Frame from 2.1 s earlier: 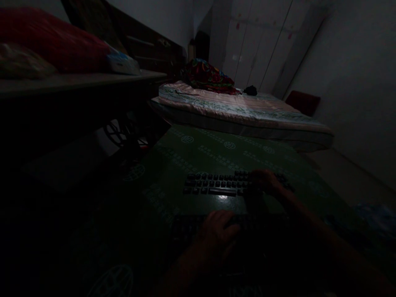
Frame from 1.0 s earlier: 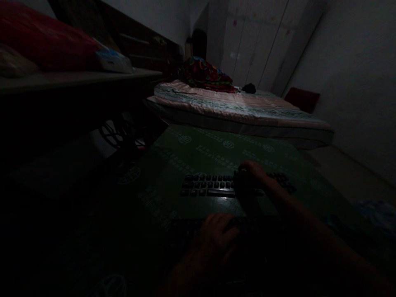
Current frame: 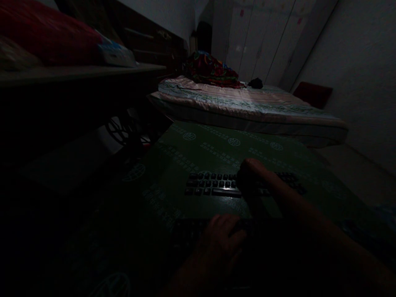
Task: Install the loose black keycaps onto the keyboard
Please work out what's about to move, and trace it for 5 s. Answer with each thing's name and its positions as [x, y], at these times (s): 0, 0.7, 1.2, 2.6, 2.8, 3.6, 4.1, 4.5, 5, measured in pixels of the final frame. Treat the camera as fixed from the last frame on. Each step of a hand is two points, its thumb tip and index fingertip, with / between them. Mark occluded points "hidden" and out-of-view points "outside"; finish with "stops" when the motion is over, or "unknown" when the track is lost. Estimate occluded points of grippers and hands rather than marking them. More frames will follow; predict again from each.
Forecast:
black keycap: [241, 170] hidden hidden [246, 220] stops
left hand: [238, 250]/[245, 236] [239, 246]/[247, 236] [240, 244]/[248, 233] [243, 244]/[246, 231] [244, 244]/[246, 231] [245, 244]/[247, 238] [247, 244]/[248, 239] [247, 244]/[248, 239] [248, 247]/[251, 240]
right hand: [244, 172]/[244, 174] [253, 187]/[249, 185] [261, 231]/[256, 225] [251, 238]/[250, 236] [252, 237]/[249, 236] [254, 236]/[255, 237] [254, 236]/[254, 237] stops

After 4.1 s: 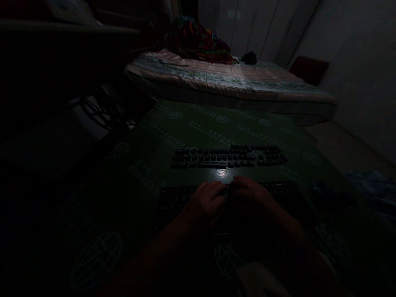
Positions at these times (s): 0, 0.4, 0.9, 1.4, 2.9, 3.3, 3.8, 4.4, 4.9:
left hand: [224, 205]/[226, 202] [224, 205]/[226, 202] [225, 207]/[228, 202] [224, 208]/[228, 201] [226, 214]/[233, 205] [226, 215]/[233, 206] [222, 204]/[227, 198] [222, 205]/[227, 200] [224, 212]/[230, 205]

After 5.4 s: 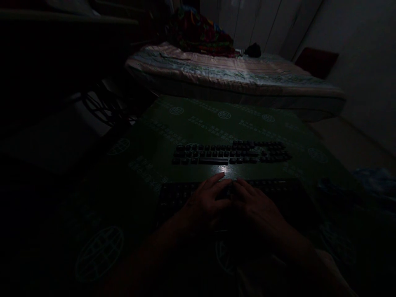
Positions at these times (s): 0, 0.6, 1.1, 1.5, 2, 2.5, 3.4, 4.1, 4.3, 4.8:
right hand: [236, 207]/[229, 198] [237, 207]/[229, 198] [249, 192]/[241, 190] [248, 182]/[242, 179] [246, 180]/[242, 179] [246, 181]/[243, 179] [245, 180]/[242, 182] stops

